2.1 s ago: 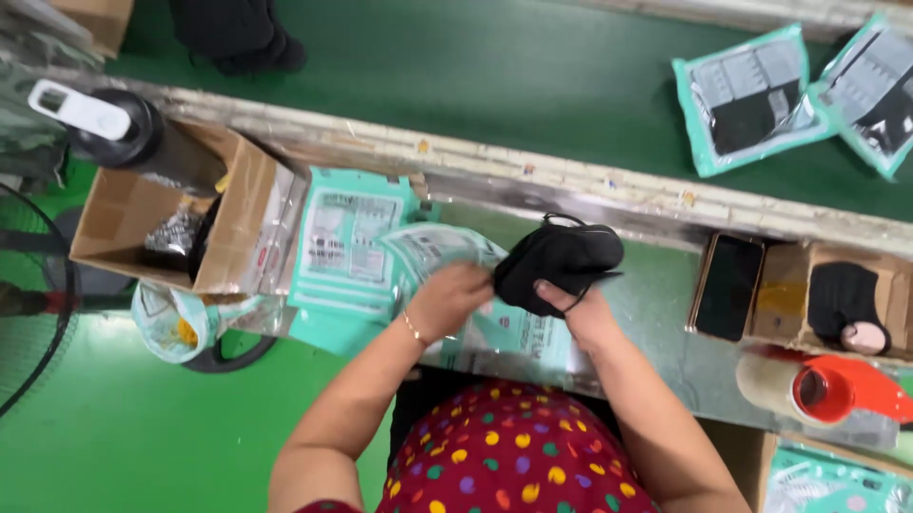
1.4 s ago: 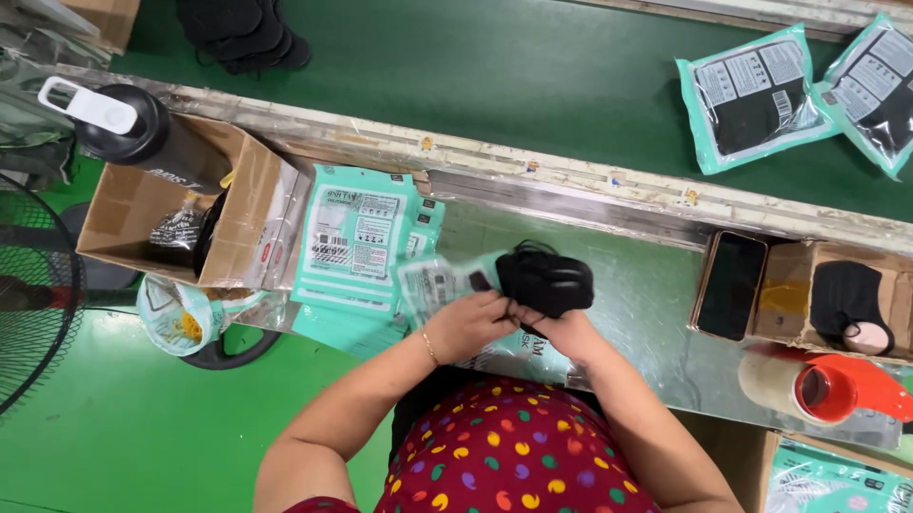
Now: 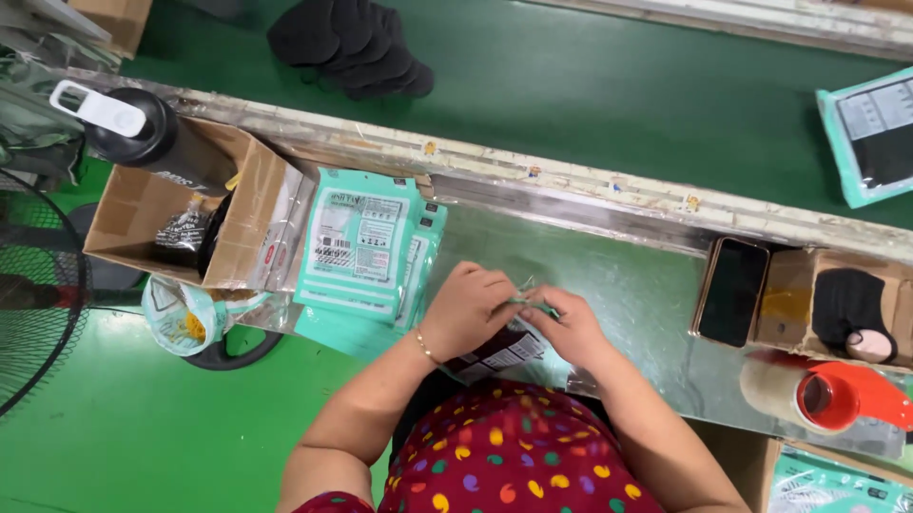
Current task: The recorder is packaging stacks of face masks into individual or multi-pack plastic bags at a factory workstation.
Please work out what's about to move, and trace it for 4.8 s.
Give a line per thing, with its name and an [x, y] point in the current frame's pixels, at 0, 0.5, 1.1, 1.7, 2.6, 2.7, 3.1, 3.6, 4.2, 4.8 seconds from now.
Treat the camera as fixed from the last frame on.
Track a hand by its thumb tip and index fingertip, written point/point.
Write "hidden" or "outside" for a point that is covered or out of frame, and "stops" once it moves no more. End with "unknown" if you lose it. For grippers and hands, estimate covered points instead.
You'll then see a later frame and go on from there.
stack of black face masks: [496, 346] [490, 344] [692, 153] [693, 113] stops
teal plastic mask bag: [499, 339] [498, 335] [670, 153] [677, 100] stops
stack of black face masks: [349, 46] [349, 46] [349, 46] [403, 65] [550, 284] [544, 283] [539, 297] [548, 264] [538, 292] [524, 287]
left hand: [517, 313]/[511, 304] [513, 309]/[505, 296] [391, 112]/[359, 70] [406, 108]/[422, 87] [520, 312]/[513, 233] [523, 317]/[513, 229] [507, 308]/[509, 245] [506, 293]/[502, 278] [488, 310]/[504, 286] [507, 306]/[501, 238]
right hand: [523, 317]/[525, 305] [526, 317]/[525, 307] [617, 262]/[615, 264] [555, 287]/[560, 273] [545, 302]/[552, 262] [540, 309]/[574, 250] [542, 289]/[541, 260] [566, 291]/[566, 268] [610, 274]/[580, 267] [515, 333]/[563, 256]

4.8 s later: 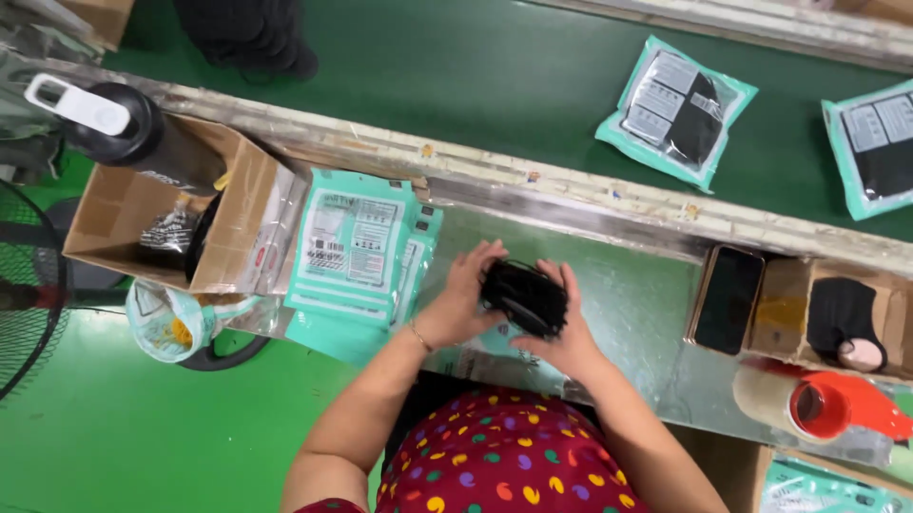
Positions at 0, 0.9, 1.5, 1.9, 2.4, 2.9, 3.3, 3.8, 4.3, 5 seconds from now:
stack of black face masks: [524, 298] [554, 282] [543, 281] [553, 277] [502, 302] [482, 329] [494, 331] [682, 175] [726, 127] [726, 127]
teal plastic mask bag: [351, 239] [358, 244] [418, 248] [440, 273] [465, 316] [497, 318] [504, 326] [658, 175] [720, 109] [720, 109]
stack of black face masks: [245, 36] [245, 36] [245, 36] [245, 36] [245, 36] [245, 36] [245, 36] [245, 36] [361, 36] [568, 286]
left hand: [504, 314]/[500, 246] [374, 197]/[365, 190] [464, 286]/[477, 275] [495, 300]/[502, 276] [486, 268]/[485, 273] [508, 289]/[498, 280] [507, 301]/[502, 293] [401, 147]/[376, 111] [393, 88]/[379, 41] [513, 315]/[532, 227]
right hand: [513, 342]/[562, 265] [545, 288]/[548, 264] [522, 306]/[527, 295] [515, 304]/[519, 273] [513, 329]/[508, 319] [528, 305]/[538, 278] [528, 309]/[531, 304] [627, 257]/[618, 253] [547, 291]/[554, 275] [582, 315]/[586, 288]

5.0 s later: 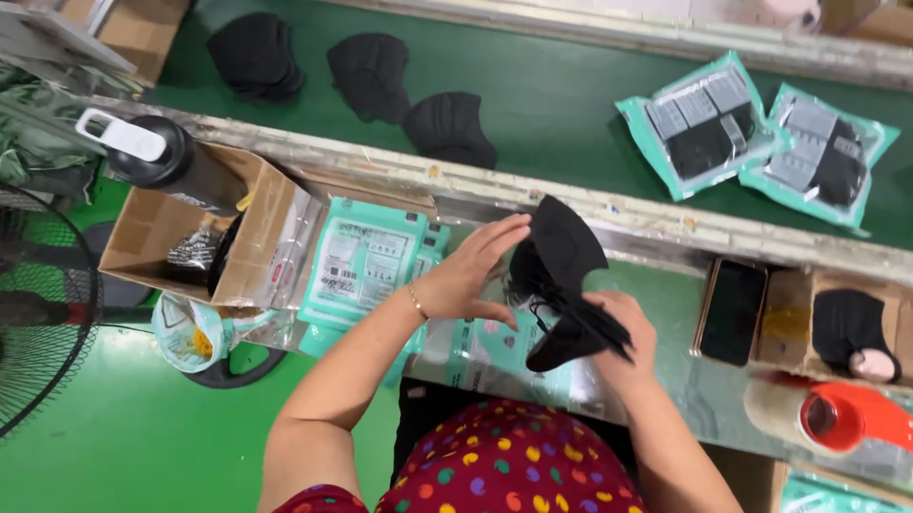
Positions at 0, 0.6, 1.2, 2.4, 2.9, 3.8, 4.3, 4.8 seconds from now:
stack of black face masks: [568, 292] [577, 300] [574, 326] [592, 324] [562, 315] [554, 323] [566, 295] [549, 302]
left hand: [517, 323]/[534, 237] [523, 308]/[544, 273] [553, 306]/[577, 292] [434, 125]/[420, 98] [537, 298]/[564, 265] [492, 323]/[518, 264] [514, 343]/[511, 245] [518, 322]/[520, 244]
right hand: [586, 325]/[589, 297] [584, 324]/[584, 306] [598, 328]/[595, 311] [604, 334]/[608, 318] [574, 321]/[575, 293] [566, 327]/[570, 310] [565, 320]/[571, 295] [533, 336]/[571, 270]

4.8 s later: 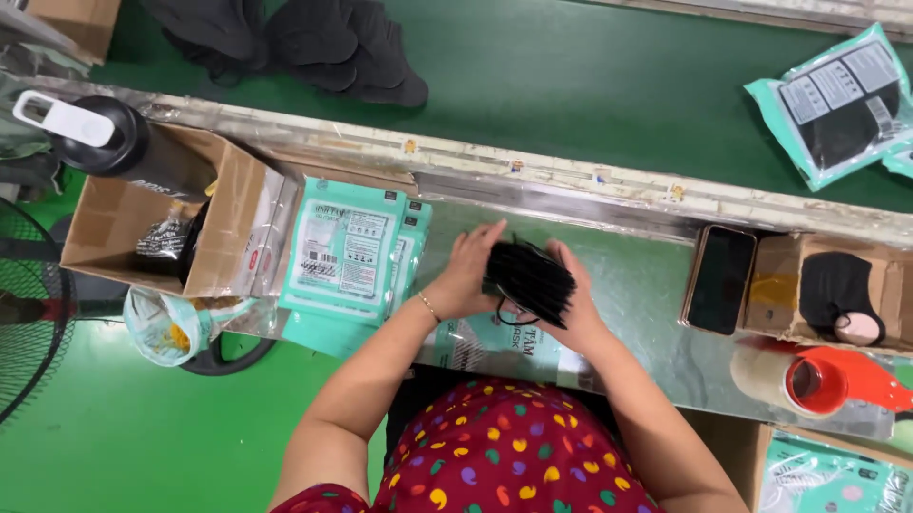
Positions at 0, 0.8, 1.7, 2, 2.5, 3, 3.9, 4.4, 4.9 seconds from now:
stack of black face masks: [529, 281] [539, 278] [554, 270] [511, 301] [472, 312] [478, 346] [626, 177] [804, 80] [804, 80]
teal plastic mask bag: [342, 249] [343, 259] [425, 273] [444, 306] [460, 305] [481, 341] [622, 181] [806, 67] [806, 67]
stack of black face masks: [345, 50] [345, 50] [345, 50] [345, 50] [345, 50] [345, 50] [345, 50] [488, 56] [594, 295]
left hand: [505, 301]/[501, 221] [363, 210]/[357, 194] [494, 296]/[502, 269] [486, 277]/[483, 275] [485, 264]/[478, 265] [511, 307]/[503, 303] [409, 175]/[401, 160] [478, 103]/[492, 55] [540, 316]/[567, 274]
right hand: [520, 315]/[555, 245] [533, 300]/[526, 278] [517, 300]/[521, 273] [501, 337]/[497, 310] [514, 316]/[499, 309] [515, 308]/[511, 302] [630, 255]/[622, 241] [552, 287]/[558, 272] [569, 292]/[582, 258]

